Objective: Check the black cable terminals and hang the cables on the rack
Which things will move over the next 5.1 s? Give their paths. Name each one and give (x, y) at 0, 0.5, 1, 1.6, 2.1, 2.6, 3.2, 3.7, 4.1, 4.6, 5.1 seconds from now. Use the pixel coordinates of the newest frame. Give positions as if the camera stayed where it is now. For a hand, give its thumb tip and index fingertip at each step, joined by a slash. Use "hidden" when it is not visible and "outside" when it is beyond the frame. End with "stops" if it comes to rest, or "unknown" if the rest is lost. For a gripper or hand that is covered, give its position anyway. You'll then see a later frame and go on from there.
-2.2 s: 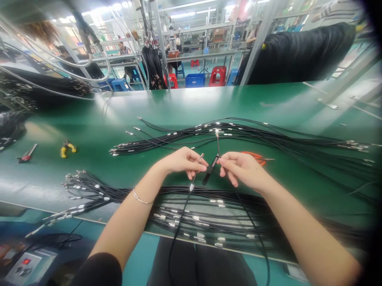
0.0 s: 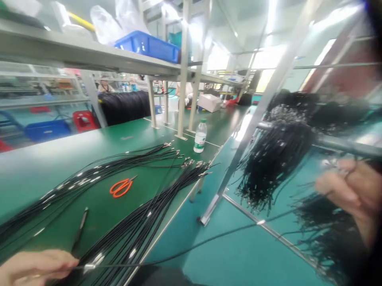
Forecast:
black cable with metal terminals: hidden hidden hidden (114, 170) (85, 151) outside outside outside outside outside outside

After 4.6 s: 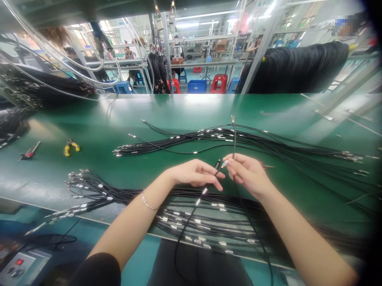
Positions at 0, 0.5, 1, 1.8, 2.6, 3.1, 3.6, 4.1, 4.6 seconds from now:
black cable with metal terminals: (187, 222) (194, 218) (195, 218) (206, 228) stops
left hand: (217, 184)/(227, 181) (210, 156)/(209, 154) (214, 159)/(213, 159) (236, 190)/(232, 188) (236, 191)/(234, 192) (237, 190)/(234, 191) stops
right hand: (227, 158)/(222, 159) (213, 179)/(218, 183) (213, 189)/(221, 190) (228, 162)/(240, 176) (226, 162)/(236, 176) (222, 164)/(238, 177) stops

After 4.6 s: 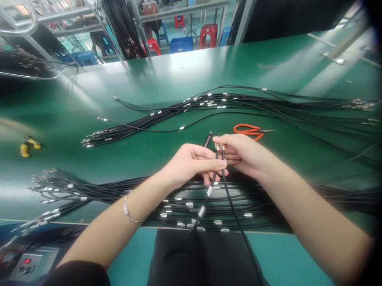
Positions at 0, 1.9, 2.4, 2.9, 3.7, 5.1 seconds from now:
black cable with metal terminals: (198, 219) (200, 211) stops
black craft knife: (207, 141) (277, 124) (276, 136) (276, 148) (276, 139) (282, 133)
left hand: (230, 166)/(226, 168) (225, 157)/(222, 127) (225, 158)/(223, 127) (226, 159)/(223, 128) (229, 160)/(221, 127) (226, 159)/(226, 133)
right hand: (212, 139)/(232, 150) (245, 116)/(234, 118) unknown

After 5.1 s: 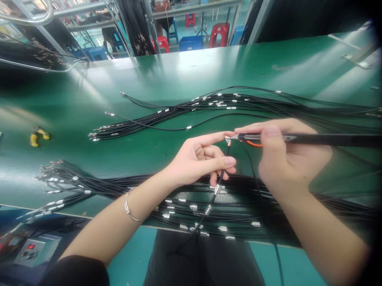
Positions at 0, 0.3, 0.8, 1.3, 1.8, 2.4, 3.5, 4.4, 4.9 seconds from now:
black craft knife: (307, 139) (307, 140) (301, 180) (309, 131) (312, 141) (311, 141) (311, 146) (310, 150) (307, 159)
right hand: (268, 126)/(249, 133) (262, 126)/(246, 133) (243, 147)/(233, 147) (265, 124)/(253, 134) (268, 127)/(254, 134) (271, 127)/(256, 134) (257, 133)/(254, 133) (257, 134)/(252, 136) (249, 141)/(245, 143)

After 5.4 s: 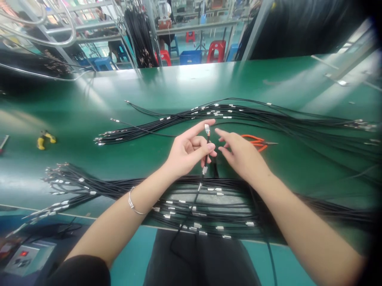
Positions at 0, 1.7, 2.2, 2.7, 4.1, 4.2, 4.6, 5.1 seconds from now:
black cable with metal terminals: (230, 122) (226, 122) (260, 99) (179, 206) (175, 211) (175, 211) (187, 212) (188, 212)
left hand: (218, 145)/(213, 120) (199, 145)/(190, 148) (153, 111)/(168, 120) (196, 147)/(200, 148) (194, 134)/(201, 136) (197, 137)/(201, 138) (205, 139)/(209, 139) (207, 140)/(210, 140)
right hand: (221, 147)/(217, 132) (252, 125)/(251, 128) unknown

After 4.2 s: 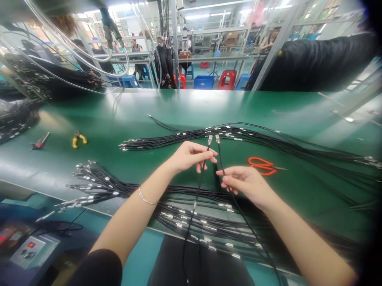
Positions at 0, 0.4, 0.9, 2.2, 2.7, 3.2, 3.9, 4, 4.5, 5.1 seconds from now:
black cable with metal terminals: (191, 218) (203, 220) (204, 221) (216, 233) (216, 236) (218, 237) (221, 234) (222, 233) (223, 230) (223, 229)
left hand: (216, 155)/(217, 156) (223, 158)/(224, 158) (224, 158)/(225, 159) (245, 191)/(242, 195) (246, 192)/(243, 197) (246, 191)/(243, 197) (248, 193)/(247, 197) (248, 194)/(248, 198) (248, 197)/(251, 200) (249, 198)/(251, 202)
right hand: (220, 178)/(215, 176) (217, 182)/(216, 186) (217, 183)/(214, 187) (237, 162)/(252, 177) (233, 164)/(251, 178) (230, 167)/(247, 179) (231, 169)/(245, 182) (231, 169)/(245, 182) (232, 167)/(242, 184) (232, 168)/(240, 185)

